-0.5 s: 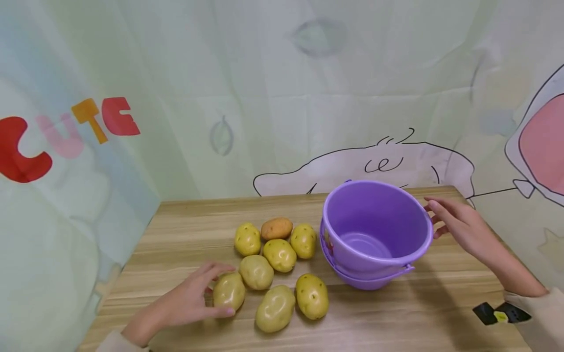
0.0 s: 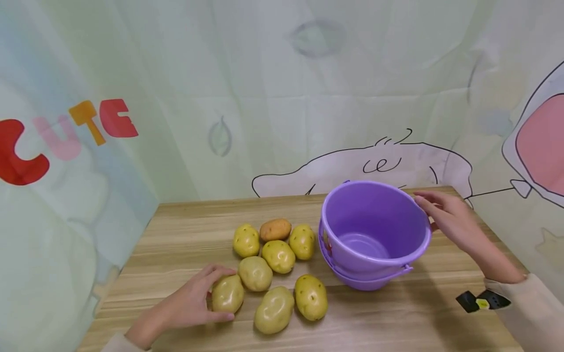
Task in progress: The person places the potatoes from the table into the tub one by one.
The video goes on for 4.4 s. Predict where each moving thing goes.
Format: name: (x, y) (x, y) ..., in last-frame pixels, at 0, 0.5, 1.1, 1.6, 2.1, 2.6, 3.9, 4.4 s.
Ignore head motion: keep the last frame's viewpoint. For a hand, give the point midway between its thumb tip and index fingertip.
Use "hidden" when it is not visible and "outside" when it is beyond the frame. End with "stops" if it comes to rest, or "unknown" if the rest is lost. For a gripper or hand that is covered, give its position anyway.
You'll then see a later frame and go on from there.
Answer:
pale smooth potato: (227, 295) (225, 295) (223, 294) (223, 289) (228, 278) (239, 267) (269, 233) (283, 224)
left hand: (227, 290) (225, 289) (222, 288) (222, 283) (226, 273) (236, 262) (264, 230) (279, 223)

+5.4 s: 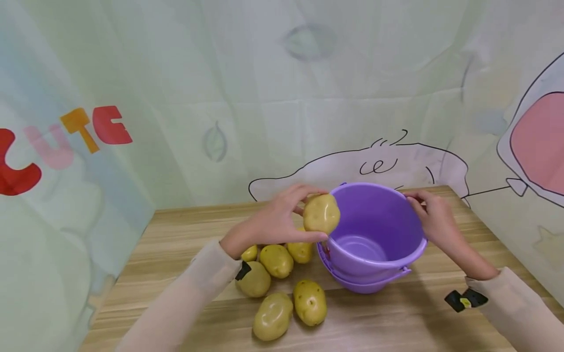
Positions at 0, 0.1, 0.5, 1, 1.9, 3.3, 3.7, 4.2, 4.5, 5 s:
pale smooth potato: (321, 215) (325, 215) (335, 216) (342, 216) (359, 254) stops
left hand: (316, 214) (320, 214) (331, 215) (338, 215) (343, 219) (302, 209) (288, 211) (271, 217) (263, 221) (255, 225)

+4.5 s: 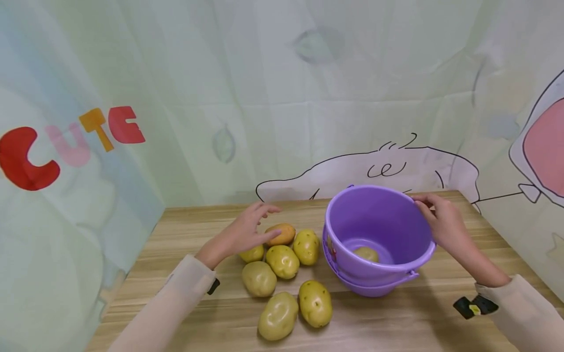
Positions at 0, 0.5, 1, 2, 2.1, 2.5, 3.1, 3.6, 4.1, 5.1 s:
yellow spotted potato: (252, 252) (252, 252) (252, 252) (254, 245) (254, 245) (253, 245) (252, 243) (251, 242) (252, 237) (267, 225)
left hand: (270, 221) (262, 226) (255, 231) (252, 239) (252, 240) (252, 241) (251, 240) (250, 237) (251, 232) (266, 220)

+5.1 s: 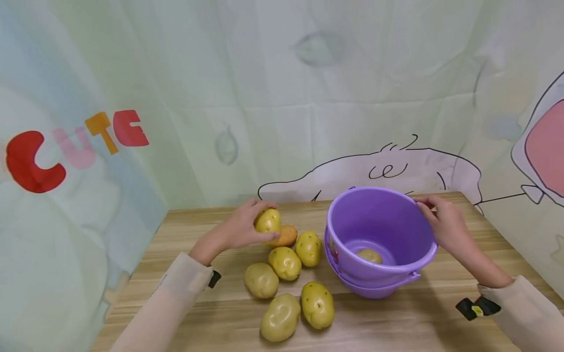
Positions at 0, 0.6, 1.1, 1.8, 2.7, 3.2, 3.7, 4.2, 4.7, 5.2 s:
yellow spotted potato: (267, 224) (280, 215) (290, 210) (310, 208) (335, 209) (347, 213) (351, 216) (350, 218) (360, 245) (360, 245)
left hand: (268, 221) (282, 213) (292, 207) (313, 205) (338, 205) (349, 212) (352, 216) (351, 219) (345, 211) (327, 198)

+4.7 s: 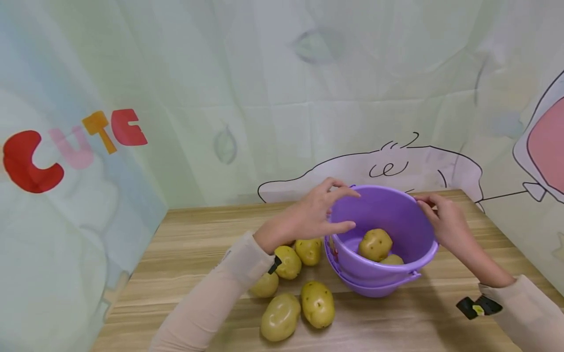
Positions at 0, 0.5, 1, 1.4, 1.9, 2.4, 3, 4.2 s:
left hand: (345, 210) (327, 197) (312, 196) (302, 199) (292, 208) (285, 218) (282, 225) (280, 226)

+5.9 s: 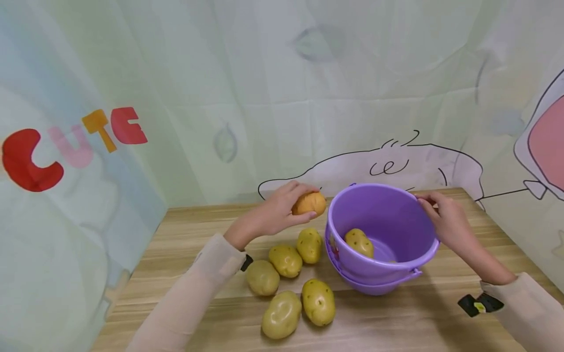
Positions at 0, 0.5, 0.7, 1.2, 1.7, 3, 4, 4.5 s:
orange-brown potato: (308, 205) (329, 204) (336, 205) (352, 212) (359, 226) hidden hidden hidden
left hand: (306, 202) (326, 203) (332, 204) (348, 212) (353, 213) (325, 212) (293, 231) (278, 241)

